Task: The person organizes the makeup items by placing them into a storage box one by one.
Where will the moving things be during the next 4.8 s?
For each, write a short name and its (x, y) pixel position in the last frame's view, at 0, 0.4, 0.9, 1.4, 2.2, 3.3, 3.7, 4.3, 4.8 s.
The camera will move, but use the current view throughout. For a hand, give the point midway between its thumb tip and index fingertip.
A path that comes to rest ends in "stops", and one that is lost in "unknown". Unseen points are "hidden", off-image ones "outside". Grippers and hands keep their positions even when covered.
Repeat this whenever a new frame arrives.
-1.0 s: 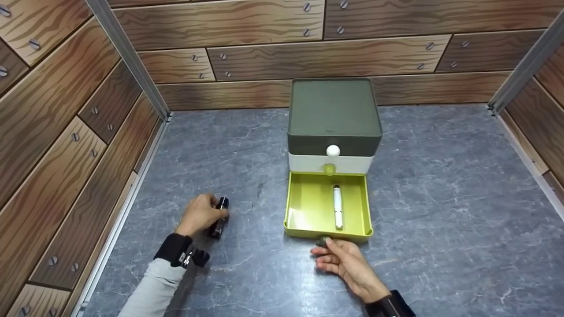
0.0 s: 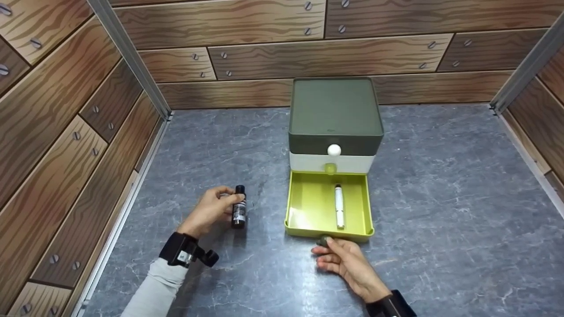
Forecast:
small dark cosmetic bottle: (239, 207) (253, 202) (290, 202) (304, 203) (323, 201) (321, 211) stops
left hand: (252, 199) (266, 194) (300, 193) (315, 196) (330, 200) (328, 199) (326, 180) (308, 111) (316, 129)

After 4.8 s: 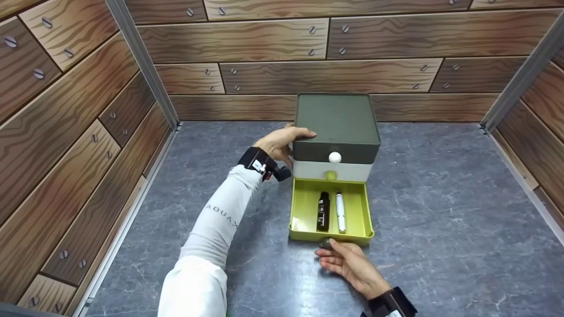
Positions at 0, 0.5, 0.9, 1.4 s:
lime green drawer: (330, 213) (330, 212) (331, 210) (330, 200)
right hand: (332, 245) (332, 243) (334, 240) (332, 225)

